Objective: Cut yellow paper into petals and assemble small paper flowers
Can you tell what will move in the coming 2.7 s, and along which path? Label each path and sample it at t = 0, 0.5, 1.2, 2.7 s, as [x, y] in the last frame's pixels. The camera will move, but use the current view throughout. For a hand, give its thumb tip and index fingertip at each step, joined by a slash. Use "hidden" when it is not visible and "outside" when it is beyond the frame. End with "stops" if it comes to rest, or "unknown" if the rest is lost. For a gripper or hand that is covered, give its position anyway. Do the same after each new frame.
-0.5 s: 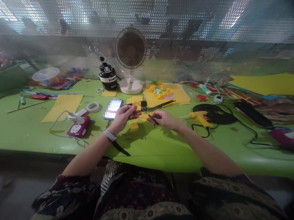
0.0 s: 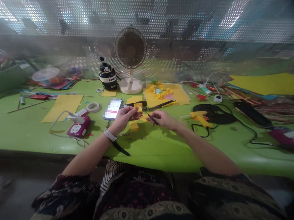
small black-handled scissors: [150, 116] [150, 116] [150, 116] [154, 112]
right hand: [144, 121]/[151, 121] [144, 121]/[152, 121] [145, 121]/[153, 121] [148, 115]/[155, 116]

